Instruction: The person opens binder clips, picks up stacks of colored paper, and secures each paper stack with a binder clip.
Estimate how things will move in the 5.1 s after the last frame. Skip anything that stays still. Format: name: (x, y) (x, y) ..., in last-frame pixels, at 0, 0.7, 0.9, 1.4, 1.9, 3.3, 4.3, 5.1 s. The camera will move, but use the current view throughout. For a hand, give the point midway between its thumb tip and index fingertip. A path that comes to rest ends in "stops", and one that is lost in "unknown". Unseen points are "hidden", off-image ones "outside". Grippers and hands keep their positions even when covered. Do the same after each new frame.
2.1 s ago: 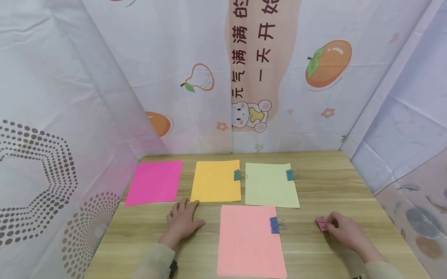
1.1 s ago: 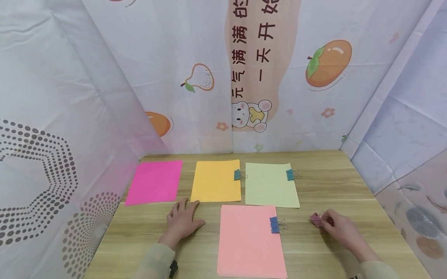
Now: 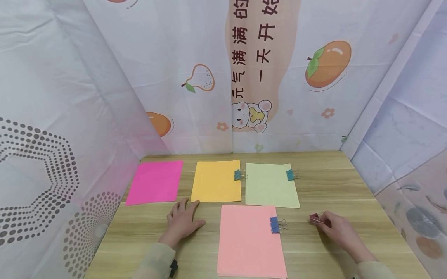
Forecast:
pink binder clip: (314, 219) (312, 219) (311, 219) (309, 219) (308, 219) stops
right hand: (321, 227) (319, 229) (317, 229) (315, 229) (313, 230) (307, 232) (311, 225) (311, 226)

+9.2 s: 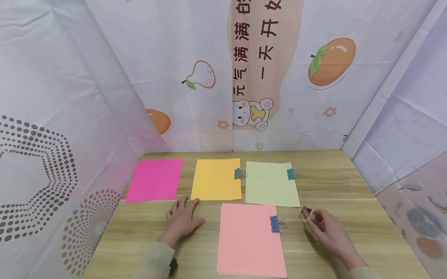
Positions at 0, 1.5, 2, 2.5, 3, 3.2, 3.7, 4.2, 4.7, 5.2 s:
pink binder clip: (306, 212) (300, 210) (297, 211) (296, 211) (296, 211) (296, 211) (295, 211) (294, 212) stops
left hand: (199, 211) (196, 207) (182, 196) (173, 192) (173, 196) (174, 199) (173, 203) (152, 194) (143, 194) (140, 194)
right hand: (312, 221) (307, 219) (304, 219) (304, 221) stops

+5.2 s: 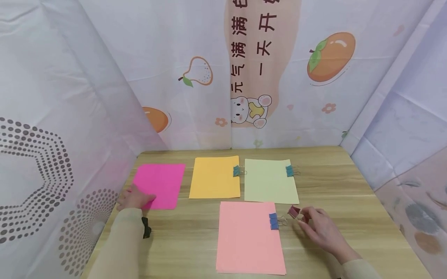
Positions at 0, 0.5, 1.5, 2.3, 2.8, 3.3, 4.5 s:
pink binder clip: (294, 212) (295, 212) (293, 212) (292, 212) (292, 211) (291, 210) (281, 206)
magenta paper stack: (157, 186) (160, 186) hidden (158, 185) (154, 177) (159, 171) (191, 172)
right hand: (301, 220) (301, 220) (300, 221) (299, 221) (298, 220) (296, 218) (288, 213)

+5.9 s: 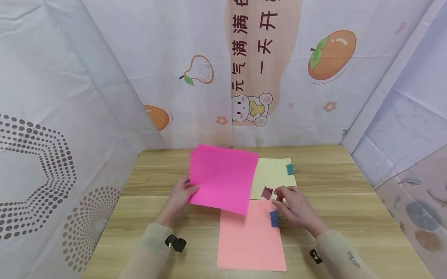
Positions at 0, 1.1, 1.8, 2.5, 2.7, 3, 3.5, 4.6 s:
pink binder clip: (267, 194) (266, 193) (265, 195) (264, 197) (263, 198) (263, 198) (264, 197) (254, 187)
magenta paper stack: (222, 179) (231, 188) (233, 191) (237, 191) (237, 191) (237, 191) (236, 192) (226, 189)
left hand: (195, 184) (203, 187) (204, 189) (208, 193) (209, 193) (209, 194) (209, 195) (200, 194)

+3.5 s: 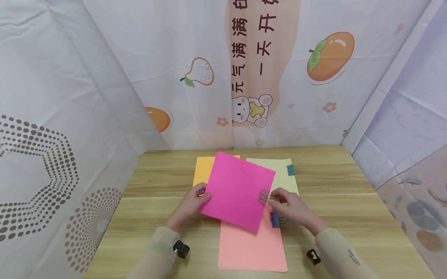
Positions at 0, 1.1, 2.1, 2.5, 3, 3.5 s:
pink binder clip: (264, 197) (254, 188) (221, 172) (209, 173) (198, 174) (192, 177)
magenta paper stack: (237, 192) (226, 189) (196, 178) (185, 177) (175, 178) (169, 182)
left hand: (210, 195) (201, 194) (171, 187) (159, 186) (148, 185) (141, 185)
right hand: (268, 203) (274, 197) (288, 202) (290, 203) stops

